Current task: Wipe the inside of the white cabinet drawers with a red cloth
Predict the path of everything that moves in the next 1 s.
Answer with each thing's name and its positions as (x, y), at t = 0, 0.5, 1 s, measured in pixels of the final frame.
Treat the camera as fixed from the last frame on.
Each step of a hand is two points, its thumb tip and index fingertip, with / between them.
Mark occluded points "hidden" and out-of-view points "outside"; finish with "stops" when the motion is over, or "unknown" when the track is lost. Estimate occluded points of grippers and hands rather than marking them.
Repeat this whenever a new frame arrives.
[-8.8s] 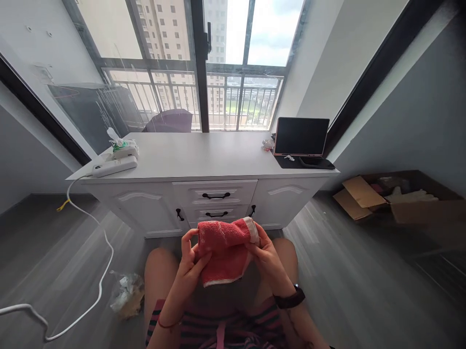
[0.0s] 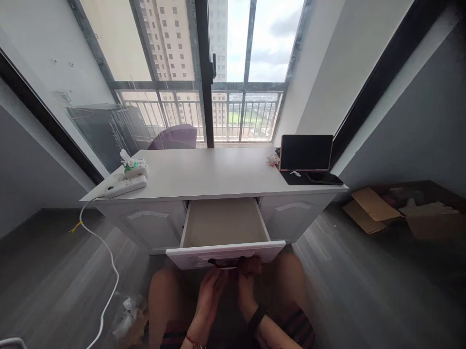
red cloth with white trim: hidden (180, 270) (250, 246)
left hand: (219, 270)/(219, 268) (178, 289)/(175, 289) (228, 263)/(228, 258)

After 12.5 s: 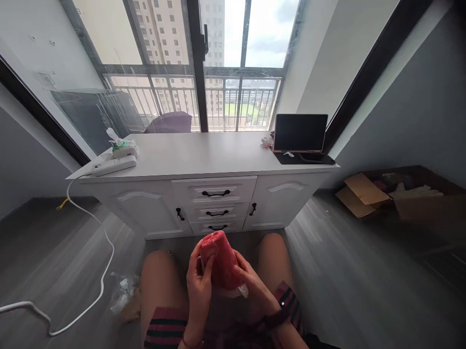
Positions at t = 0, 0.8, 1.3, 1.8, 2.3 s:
red cloth with white trim: (221, 260) (222, 270) (224, 269) (254, 252) (267, 244)
white drawer with black handle: (215, 190) (215, 190) (215, 190) (213, 189) (215, 204)
left hand: (212, 255)/(203, 242) (213, 260)/(200, 239) (215, 245)/(205, 230) (213, 190)/(213, 189) (215, 210)/(211, 213)
right hand: (232, 268)/(223, 250) (226, 279)/(225, 258) (222, 275)/(220, 255) (258, 246)/(249, 248) (272, 236)/(261, 241)

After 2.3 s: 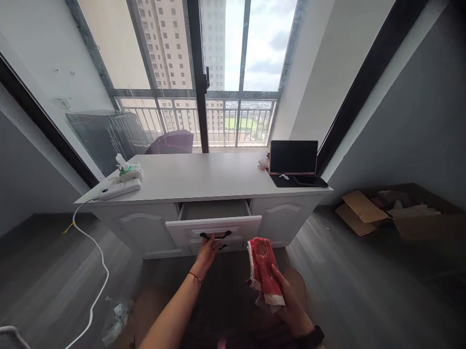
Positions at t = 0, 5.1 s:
white drawer with black handle: (215, 228) (214, 252)
left hand: (215, 234)/(211, 236) (215, 264)/(217, 261)

